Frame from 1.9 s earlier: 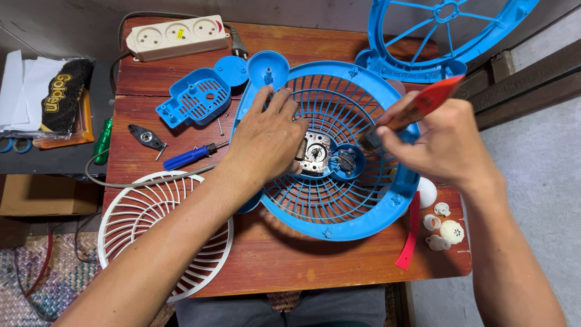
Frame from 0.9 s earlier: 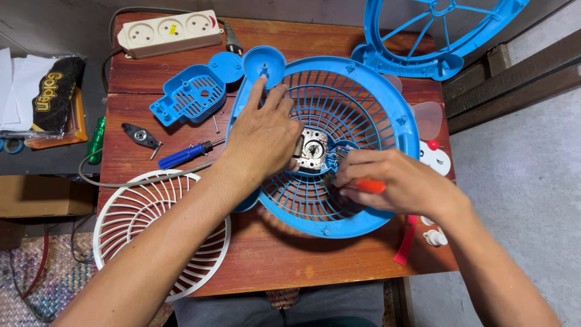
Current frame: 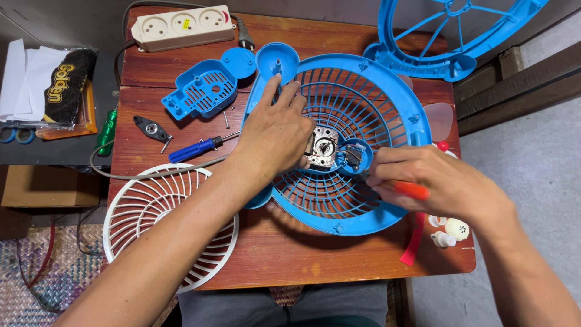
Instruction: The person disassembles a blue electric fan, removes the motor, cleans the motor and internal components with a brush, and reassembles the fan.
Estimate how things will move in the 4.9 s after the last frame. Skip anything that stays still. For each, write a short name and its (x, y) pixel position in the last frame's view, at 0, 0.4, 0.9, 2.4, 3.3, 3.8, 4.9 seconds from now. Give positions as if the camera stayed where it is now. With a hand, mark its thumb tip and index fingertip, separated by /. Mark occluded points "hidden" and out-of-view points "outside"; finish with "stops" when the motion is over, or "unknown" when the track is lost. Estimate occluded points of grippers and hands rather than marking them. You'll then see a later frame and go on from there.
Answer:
paintbrush with red-tipped wooden handle: (395, 187) (383, 183) (394, 176) (360, 94) (280, 120) (293, 93) (298, 87)
left hand: (300, 164)/(295, 132) (300, 162)/(294, 135) (303, 163)/(298, 133) (242, 149)/(238, 121) (243, 145)/(238, 115) stops
right hand: (383, 198)/(376, 185) (356, 190)/(358, 177) (362, 181)/(368, 167) (333, 106)/(342, 91) (270, 137)/(278, 125) (268, 109)/(280, 103) (274, 102)/(286, 97)

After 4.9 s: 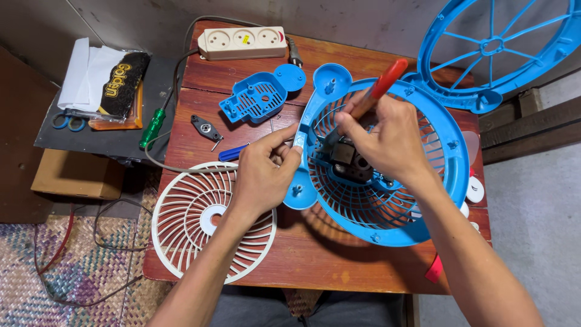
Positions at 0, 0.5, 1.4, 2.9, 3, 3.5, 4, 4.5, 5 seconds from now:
paintbrush with red-tipped wooden handle: (363, 104) (397, 122) (426, 124) (438, 155) (423, 163) (423, 165) (441, 159) (434, 165) (432, 165)
left hand: (298, 149)/(299, 125) (299, 150)/(298, 124) (301, 146)/(300, 122) (301, 145)/(302, 122) (302, 145)/(302, 122) (299, 145)/(300, 122) (300, 142)/(301, 121) (359, 179)/(375, 130) (356, 157)/(356, 152)
right hand: (340, 115)/(349, 112) (376, 133)/(381, 127) (402, 136)/(405, 126) (409, 164)/(416, 154) (398, 175)/(400, 163) (394, 174)/(404, 164) (417, 167)/(426, 158) (417, 179)/(417, 168) (412, 178)/(418, 172)

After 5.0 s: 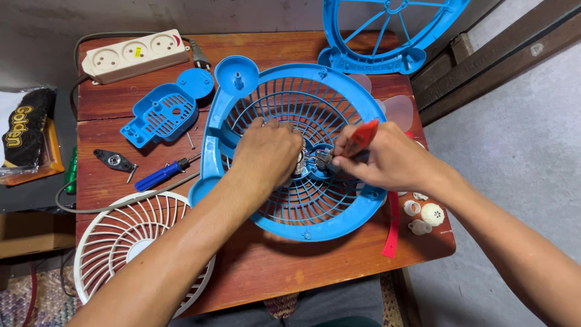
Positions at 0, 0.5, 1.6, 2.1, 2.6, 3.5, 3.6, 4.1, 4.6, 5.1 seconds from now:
paintbrush with red-tipped wooden handle: (351, 145) (371, 129) (63, 211) outside (73, 269) (81, 275) (81, 275) (81, 275) (81, 275) hidden
blue fan housing with motor: (300, 153) (300, 153) (283, 160) stops
blue-handled screwdriver: (168, 172) (168, 172) (168, 172) (168, 172) (168, 172) (168, 172) (168, 172) (123, 189) (137, 200) (188, 174)
left hand: (285, 153)/(285, 148) (288, 151)/(286, 143) (41, 252)/(54, 231) (25, 280)/(41, 255) (81, 267)/(92, 250) (26, 239)/(28, 207) (10, 235)/(19, 206) (11, 266)/(5, 245) (35, 288)/(32, 256) (110, 255)/(115, 235)
right hand: (337, 163)/(342, 155) (349, 144)/(348, 130) (131, 192)/(83, 172) (103, 218)/(73, 204) (158, 174)/(159, 168) (98, 208)/(76, 196) (76, 225)/(47, 209) (69, 241)/(61, 223) (90, 242)/(74, 241) (164, 220)/(169, 212)

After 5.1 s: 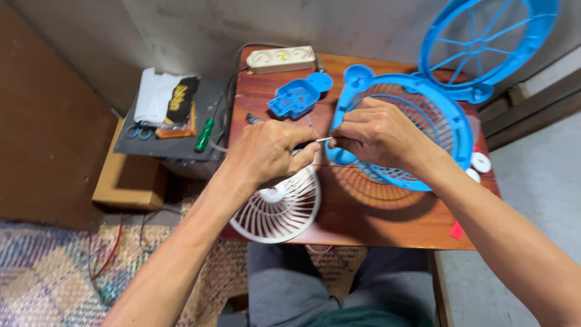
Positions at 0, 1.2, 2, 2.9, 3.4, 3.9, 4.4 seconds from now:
blue fan housing with motor: (399, 133) (386, 151) stops
left hand: (315, 149)/(313, 142) (398, 140)/(391, 138) (424, 142)/(415, 140) (423, 144)/(419, 140) (421, 143)/(414, 141) (419, 143)/(416, 139) (419, 139)/(418, 136)
right hand: (334, 145)/(342, 139) (437, 150)/(437, 126) (441, 146)/(440, 125) (440, 149)/(439, 131) stops

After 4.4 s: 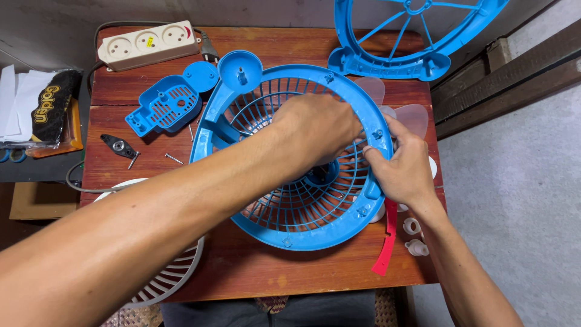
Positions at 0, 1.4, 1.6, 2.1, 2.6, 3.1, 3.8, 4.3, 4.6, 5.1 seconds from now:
blue fan housing with motor: (292, 158) (281, 161) (281, 159) (282, 154) (281, 152) (282, 150) (283, 153) (281, 153) (286, 154) (246, 160)
blue-handled screwdriver: hidden (156, 105) (142, 134) (159, 179) (178, 187) (181, 185) (180, 187) (175, 187) (117, 170) (107, 188)
left hand: (336, 137)/(337, 130) (185, 120)/(168, 130) (188, 144)/(172, 146) (204, 184)/(199, 162) (212, 198)/(194, 152) (215, 198)/(196, 154) (214, 199)/(197, 154) (214, 199)/(196, 154) (147, 179)/(158, 159) (138, 185)/(135, 174)
right hand: (367, 147)/(364, 121) (336, 151)/(344, 115) (297, 180)/(307, 140) (290, 175)/(279, 128) (289, 155)/(290, 145) (291, 157)/(295, 147) (297, 155)/(298, 141) (296, 156)/(286, 136) (289, 158)/(286, 136) (232, 162)/(248, 150)

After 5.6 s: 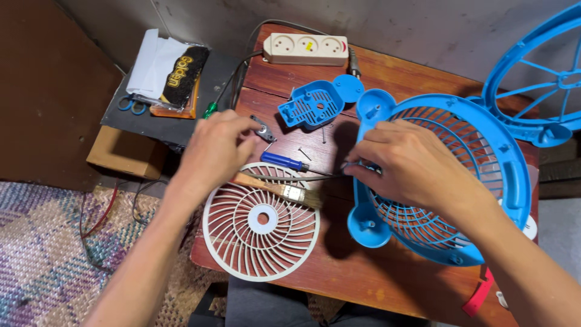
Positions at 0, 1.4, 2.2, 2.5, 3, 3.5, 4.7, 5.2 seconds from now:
paintbrush with red-tipped wooden handle: (263, 185) (247, 181) (246, 156) (242, 176) (252, 185) (220, 156) (237, 177) (239, 164)
black metal bearing bracket: (262, 129) (280, 126) (333, 145) (334, 143) (338, 141) (341, 149) (332, 142) (343, 136)
left hand: (255, 142)/(256, 131) (240, 189)/(238, 173) (236, 151)/(239, 137) (272, 175)/(272, 154) (278, 178)/(275, 158) (251, 143)/(252, 133) (280, 157)/(277, 143) (275, 144)/(272, 132)
right hand: (350, 174)/(355, 162) (280, 139)/(282, 124) (337, 151)/(320, 136) (339, 146)/(324, 130) (343, 145)/(327, 132) (344, 149)/(331, 144) (342, 155)/(339, 136) (348, 149)/(349, 137)

